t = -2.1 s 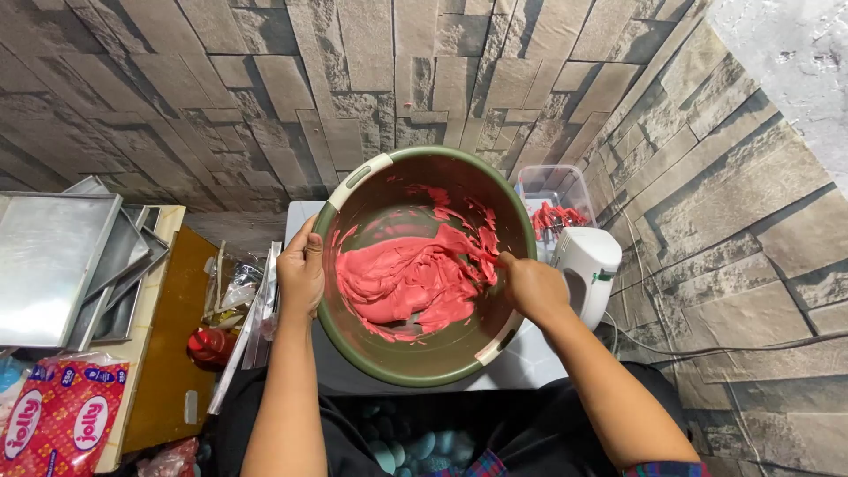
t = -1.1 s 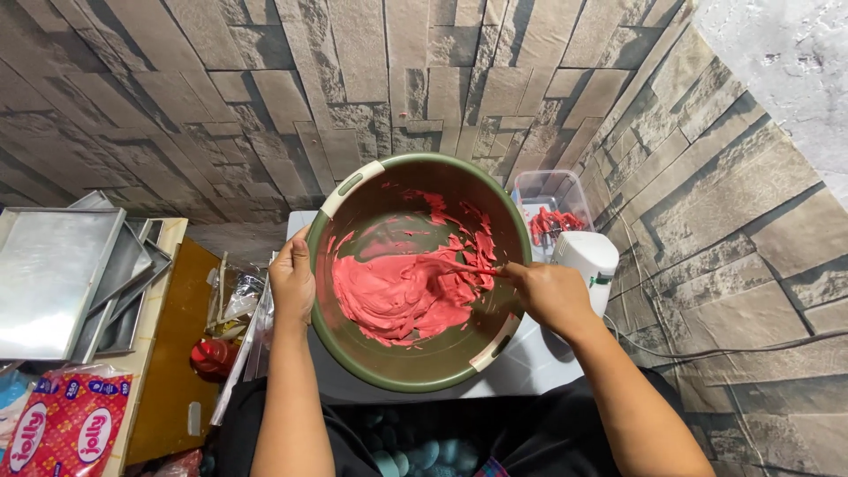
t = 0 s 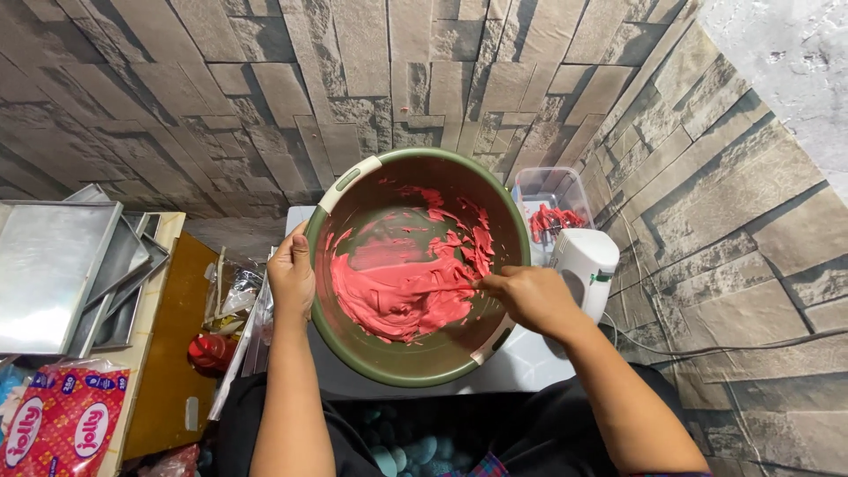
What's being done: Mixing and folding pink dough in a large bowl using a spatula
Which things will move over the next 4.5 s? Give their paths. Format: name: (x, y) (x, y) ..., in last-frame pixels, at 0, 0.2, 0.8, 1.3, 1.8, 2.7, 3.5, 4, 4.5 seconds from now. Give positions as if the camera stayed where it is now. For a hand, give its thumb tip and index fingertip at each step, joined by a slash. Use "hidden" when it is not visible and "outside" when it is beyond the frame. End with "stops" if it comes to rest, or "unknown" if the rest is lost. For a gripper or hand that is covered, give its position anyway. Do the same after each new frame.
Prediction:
red spatula: (448, 285) (472, 263) (424, 287) (436, 299) (476, 282) (434, 240) (417, 253) (429, 259) (431, 242)
right hand: (490, 292)/(484, 291) (518, 279)/(517, 279) (440, 298)/(434, 289) (470, 306)/(469, 308) (512, 300)/(508, 292) (482, 277)/(469, 259) (468, 287)/(450, 274) (476, 289)/(459, 274) (478, 276)/(460, 260)

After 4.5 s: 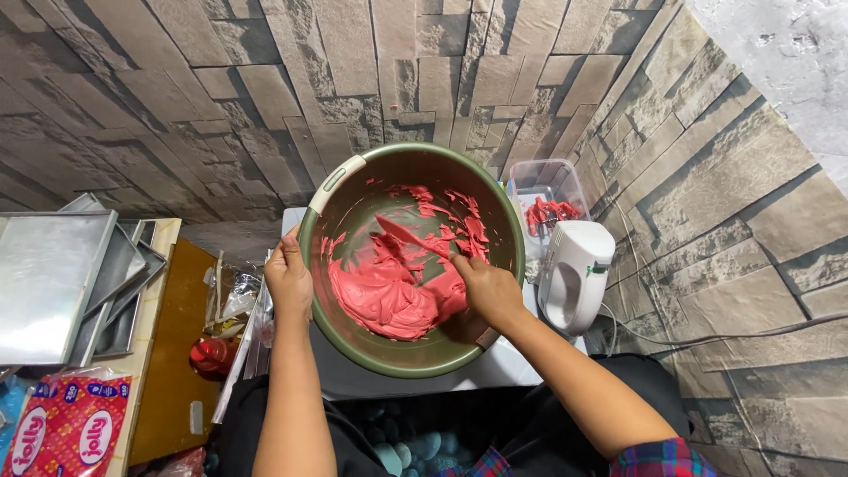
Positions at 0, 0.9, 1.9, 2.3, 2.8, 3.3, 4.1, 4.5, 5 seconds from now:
red spatula: (424, 242) (460, 304) (429, 265) (443, 246) (456, 262) (455, 311) (431, 279) (445, 261) (467, 242)
right hand: (472, 275)/(454, 259) (488, 308)/(489, 310) (443, 287)/(442, 288) (465, 274)/(463, 279) (490, 279)/(491, 271) (490, 317)/(485, 329) (437, 284)/(448, 301) (472, 279)/(468, 274) (510, 268)/(505, 264)

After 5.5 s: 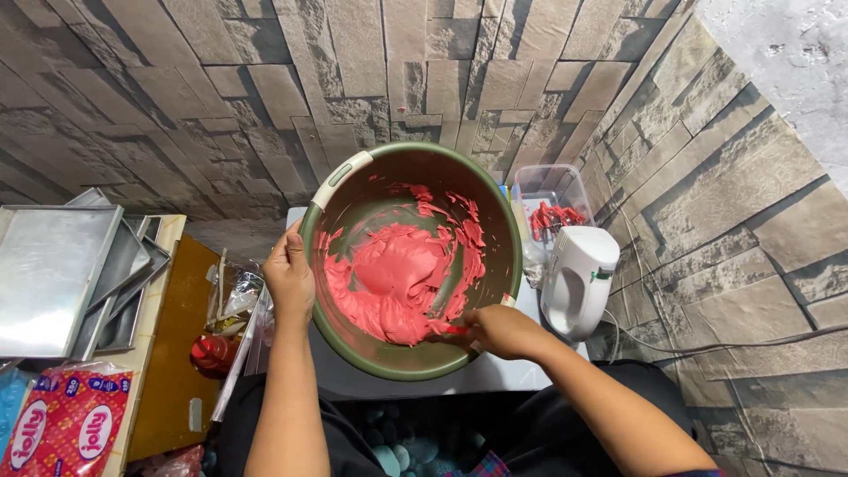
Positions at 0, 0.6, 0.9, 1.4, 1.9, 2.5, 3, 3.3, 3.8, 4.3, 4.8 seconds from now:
large green mixing bowl: (409, 262) (415, 262) (422, 266) (424, 268) (426, 269) (431, 270) (427, 270) (426, 269) (429, 270) (424, 267) (421, 266)
red spatula: (448, 329) (415, 289) (440, 275) (466, 246) (474, 286) (416, 293) (459, 264) (472, 246) (475, 315) (406, 313) (450, 277)
left hand: (291, 234)/(304, 220) (301, 235)/(309, 220) (305, 235)/(315, 221) (306, 234)/(316, 222) (316, 235)/(323, 218) (311, 236)/(323, 223) (307, 238)/(318, 225) (306, 237)/(317, 225) (310, 234)/(325, 224) (303, 240)/(323, 251) (300, 237)/(317, 257)
right hand: (471, 334)/(467, 333) (433, 297)/(432, 306) (451, 295)/(456, 286) (507, 272)/(498, 265) (496, 289)/(495, 293) (428, 299)/(438, 312) (476, 281)/(476, 272) (498, 266)/(495, 256) (495, 315)/(496, 321) (407, 323)/(413, 338) (459, 305)/(465, 287)

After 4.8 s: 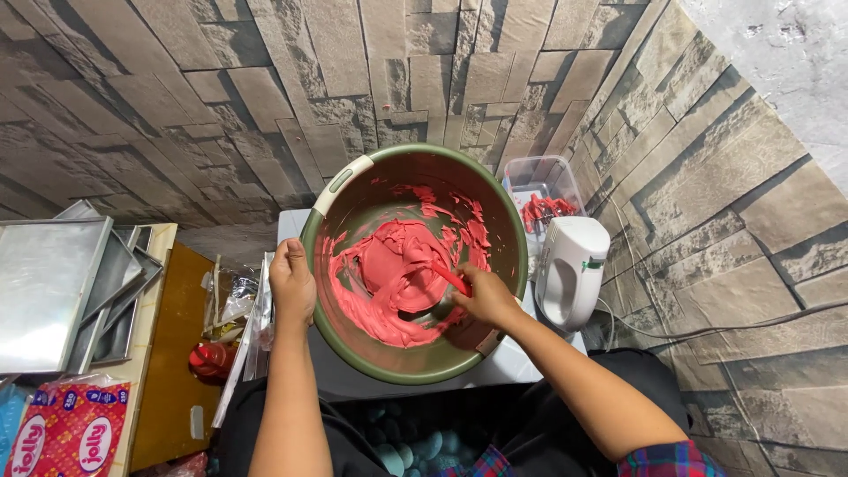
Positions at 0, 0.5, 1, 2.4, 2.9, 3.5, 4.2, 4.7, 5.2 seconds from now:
red spatula: (444, 273) (475, 251) (427, 329) (485, 281) (412, 319) (446, 257) (419, 274) (441, 276) (448, 248)
left hand: (290, 240)/(309, 259) (290, 243)/(307, 251) (286, 244)/(305, 250) (305, 242)/(316, 249) (298, 246)/(312, 253) (299, 244)/(311, 253) (303, 244)/(312, 251) (290, 240)/(304, 251) (307, 240)/(304, 227)
right hand: (454, 301)/(459, 283) (515, 271)/(502, 261) (445, 329)/(442, 331) (509, 284)/(502, 283) (423, 329)/(426, 331) (457, 268)/(455, 276) (435, 286)/(431, 287) (477, 274)/(477, 280) (469, 273)/(468, 272)

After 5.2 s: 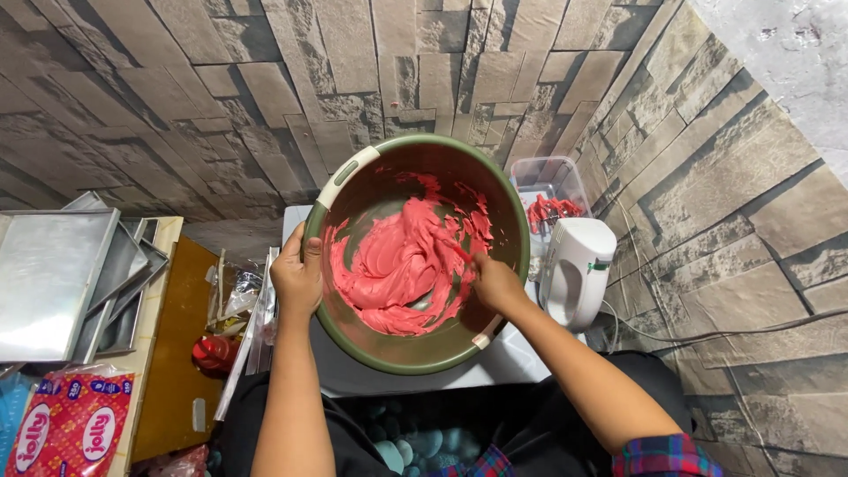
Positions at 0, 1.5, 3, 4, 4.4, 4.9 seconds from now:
red spatula: (454, 246) (424, 286) (468, 263) (403, 319) (441, 257) (413, 307)
left hand: (315, 235)/(312, 221) (296, 237)/(302, 223) (293, 234)/(302, 220) (290, 237)/(303, 221) (290, 236)/(303, 222) (297, 238)/(308, 221)
right hand: (476, 272)/(474, 270) (456, 303)/(449, 296) (514, 272)/(510, 272) (409, 334)/(420, 337) (456, 277)/(454, 294) (424, 317)/(421, 311)

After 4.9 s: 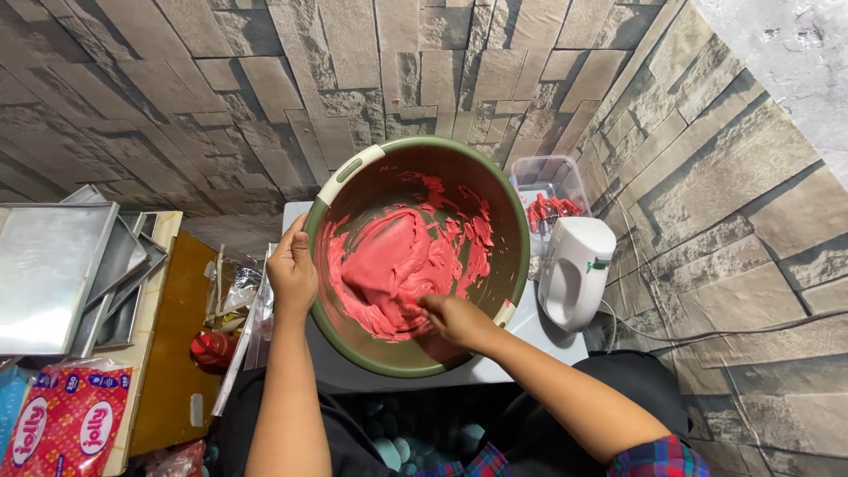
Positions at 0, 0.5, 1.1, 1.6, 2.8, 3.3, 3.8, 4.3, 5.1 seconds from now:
large green mixing bowl: (416, 257) (413, 253) (411, 256) (424, 257) (432, 287) stops
red spatula: (412, 303) (449, 243) (436, 313) (429, 250) (419, 235) (403, 268) (414, 301) (413, 311) (487, 246)
pink dough: (396, 269) (395, 272) (397, 272) (405, 271) (427, 309) (426, 306) (432, 307) stops
left hand: (297, 233)/(308, 217) (296, 234)/(306, 216) (291, 235)/(303, 218) (313, 234)/(320, 217) (293, 248)/(308, 272) (232, 235)/(261, 228) (229, 236)/(257, 226) (234, 235)/(264, 226) (339, 242)/(329, 235)
right hand: (424, 313)/(420, 308) (482, 267)/(472, 254) (456, 315)/(448, 308) (456, 279)/(448, 268) (467, 292)/(450, 271) (460, 313)/(440, 296) (462, 326)/(444, 316) (465, 327)/(442, 318) (519, 277)/(510, 265)

